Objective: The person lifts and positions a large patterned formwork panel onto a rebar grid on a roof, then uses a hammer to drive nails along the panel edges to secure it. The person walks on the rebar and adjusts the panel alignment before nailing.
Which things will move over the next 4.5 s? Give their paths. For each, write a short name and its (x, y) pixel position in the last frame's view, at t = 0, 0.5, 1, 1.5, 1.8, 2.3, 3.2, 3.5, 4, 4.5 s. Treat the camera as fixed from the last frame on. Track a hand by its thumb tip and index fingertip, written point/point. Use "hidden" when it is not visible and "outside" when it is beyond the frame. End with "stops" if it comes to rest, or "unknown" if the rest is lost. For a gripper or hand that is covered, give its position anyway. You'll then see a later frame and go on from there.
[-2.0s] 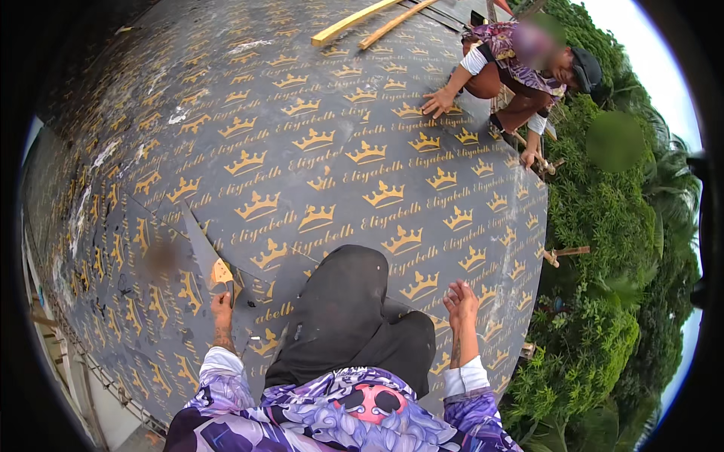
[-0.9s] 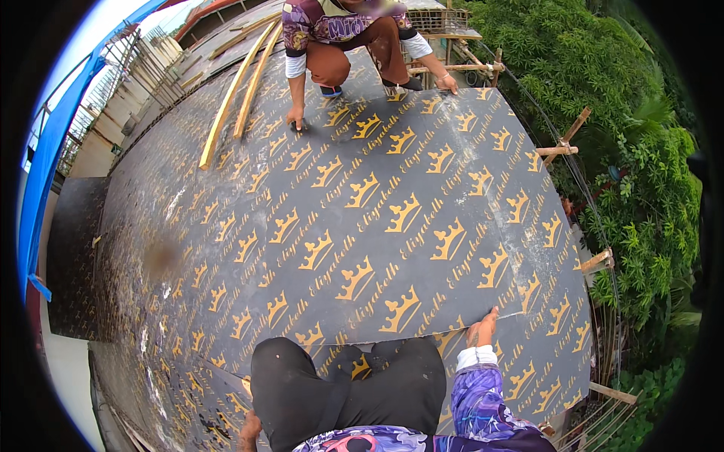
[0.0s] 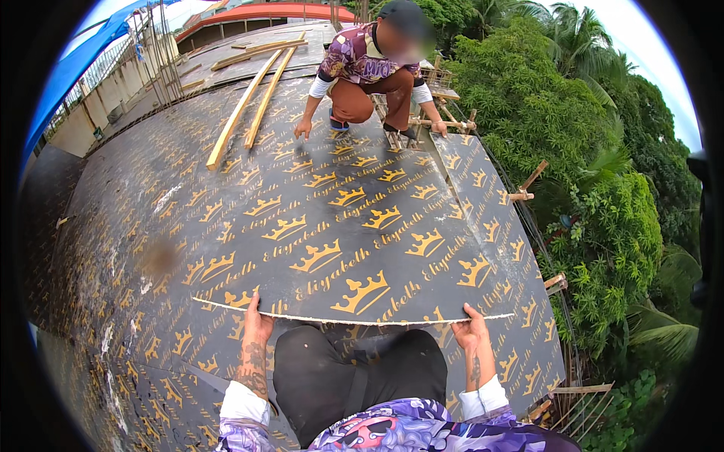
dark formwork panel with gold crown pattern: (362, 232) (347, 259) (304, 293) (267, 174) (279, 141) (278, 151) (287, 165) (131, 107) (130, 81) (171, 92)
left hand: (252, 292)/(261, 289) (187, 319)/(193, 315) (40, 316)/(49, 312) unknown
right hand: (467, 304)/(463, 304) (555, 305)/(541, 303) (644, 222)/(641, 253) unknown

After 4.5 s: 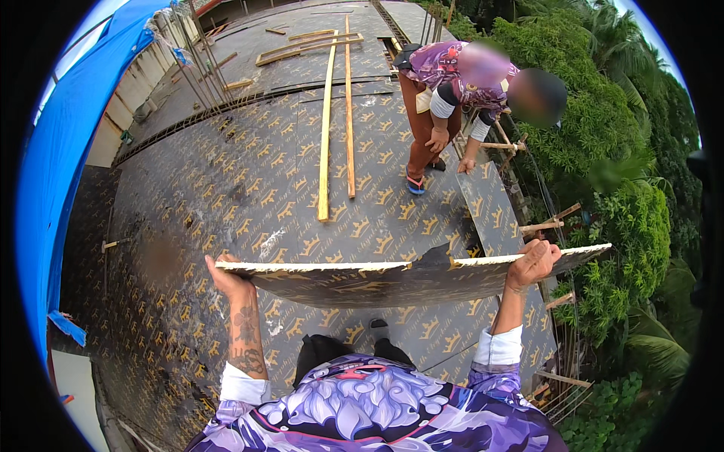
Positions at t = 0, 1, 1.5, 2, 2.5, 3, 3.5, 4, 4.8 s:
dark formwork panel with gold crown pattern: (390, 282) (236, 231) (265, 226) (201, 199) (186, 201) (199, 202) (206, 173) (174, 138) (204, 64)
left hand: (204, 256)/(223, 268) (116, 193)/(122, 195) (186, 184)/(189, 177) (181, 182)/(184, 170) (190, 178)/(194, 173) (202, 146)/(204, 147) (134, 155)/(139, 154) (160, 137)/(169, 133) (203, 48)/(211, 46)
right hand: (544, 242)/(525, 255) (202, 187)/(216, 200) (206, 173)/(219, 180) (213, 178)/(228, 175) (210, 189)/(229, 179) (223, 171)/(239, 163) (236, 130)/(246, 140) (200, 107)/(209, 125) (212, 37)/(220, 45)

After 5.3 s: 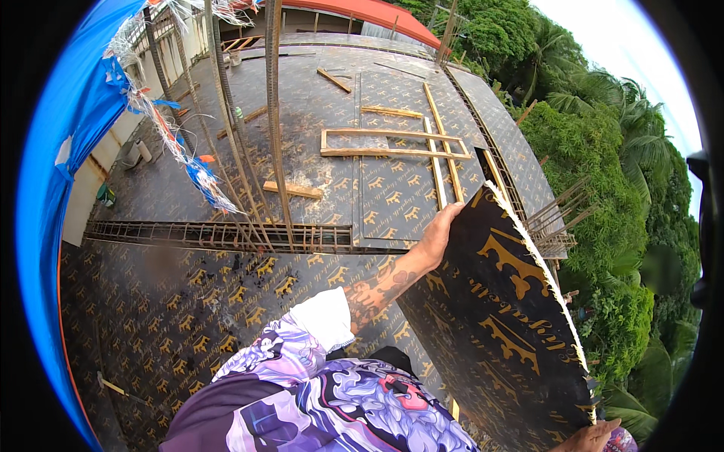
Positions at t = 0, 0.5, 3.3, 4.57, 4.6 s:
dark formwork panel with gold crown pattern: (503, 328) (451, 149) (281, 10) (242, 5) (241, 6)
left hand: (453, 206)/(468, 204) (411, 104)/(425, 104) (265, 14)/(269, 14) (233, 4)/(235, 4) (233, 4)/(235, 3)
right hand: (614, 418)/(607, 421) (599, 207)/(591, 225) outside/(313, 2) outside outside

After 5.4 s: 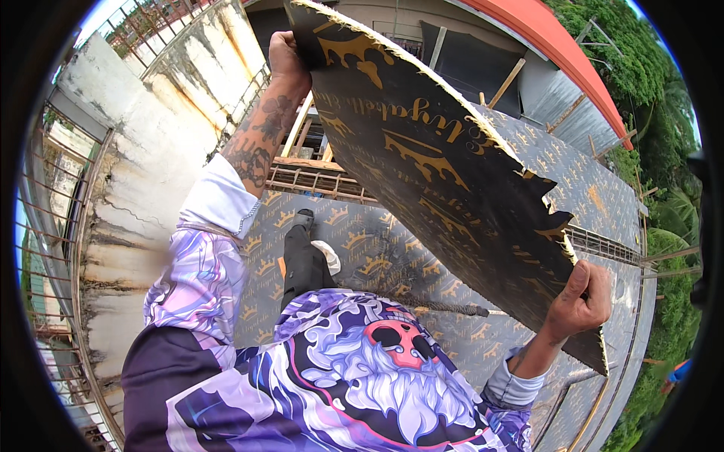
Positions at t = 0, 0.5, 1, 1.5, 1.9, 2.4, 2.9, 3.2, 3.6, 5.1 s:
dark formwork panel with gold crown pattern: (436, 175) (331, 65) (335, 86) (269, 106) (241, 165) (232, 194) (233, 179) (231, 180) (227, 174) (224, 157)
left hand: (289, 34)/(312, 26) (305, 19)/(310, 18) (289, 31)/(297, 29) (255, 67)/(270, 85) (213, 129)/(221, 129) (188, 158)/(198, 163) (192, 168)/(201, 171) (193, 174)/(201, 176) (190, 172)/(199, 174) (191, 140)/(195, 139)
right hand: (581, 258)/(577, 267) (420, 66)/(413, 92) (323, 53)/(338, 62) (255, 95)/(263, 91) (232, 233)/(260, 257) (231, 312)/(241, 313) (230, 307)/(246, 309) (237, 318)/(251, 318) (238, 317)/(247, 314) (228, 277)/(233, 281)

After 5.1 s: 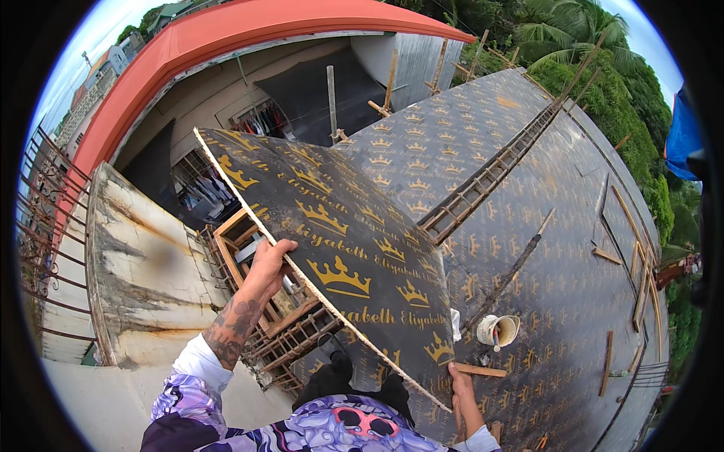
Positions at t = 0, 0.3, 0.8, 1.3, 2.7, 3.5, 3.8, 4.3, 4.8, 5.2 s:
dark formwork panel with gold crown pattern: (345, 243) (314, 206) (286, 211) (293, 225) (306, 226) (306, 231) (286, 227) (293, 239) (294, 250) (297, 257)
left hand: (291, 243)/(292, 241) (244, 209)/(246, 207) (218, 216)/(229, 218) (224, 249)/(228, 253) (230, 268)/(227, 269) (232, 270)/(228, 269) (222, 272)/(218, 270) (260, 285)/(252, 284) (272, 284)/(261, 287) (277, 286)/(267, 294)
right hand: (449, 364)/(445, 368) (377, 302)/(372, 310) (323, 291)/(318, 299) (323, 281)/(323, 293) (360, 252)/(353, 260) (346, 252)/(349, 262) (338, 248)/(344, 259) (355, 250)/(359, 262) stops

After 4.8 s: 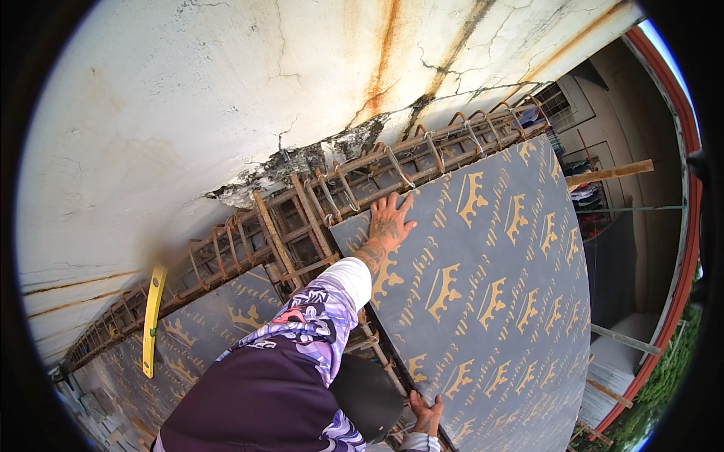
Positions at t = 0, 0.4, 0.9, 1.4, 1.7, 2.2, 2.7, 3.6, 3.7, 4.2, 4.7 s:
dark formwork panel with gold crown pattern: (481, 282) (461, 283) (451, 284) (443, 289) (439, 283) (448, 284) (451, 292) (454, 301) (458, 294) (426, 294) (427, 279)
left hand: (413, 224)/(409, 195) (404, 232)/(388, 204) (365, 271)/(348, 271) (343, 239)/(323, 251) (323, 236)/(321, 239) (317, 238)/(314, 236) (316, 235)/(312, 237) (314, 228)/(310, 227) (315, 234)/(313, 239) (322, 245)/(323, 243) (315, 245)/(311, 245)
right hand: (443, 394)/(421, 390) (439, 387)/(425, 382) (435, 385)/(426, 378) (423, 378)/(412, 372) (413, 372)/(400, 367) (406, 371)/(395, 365) (405, 369)/(392, 369) (400, 372)/(385, 368) (398, 372)/(384, 368) (403, 383)/(390, 377) (403, 377)/(388, 374)

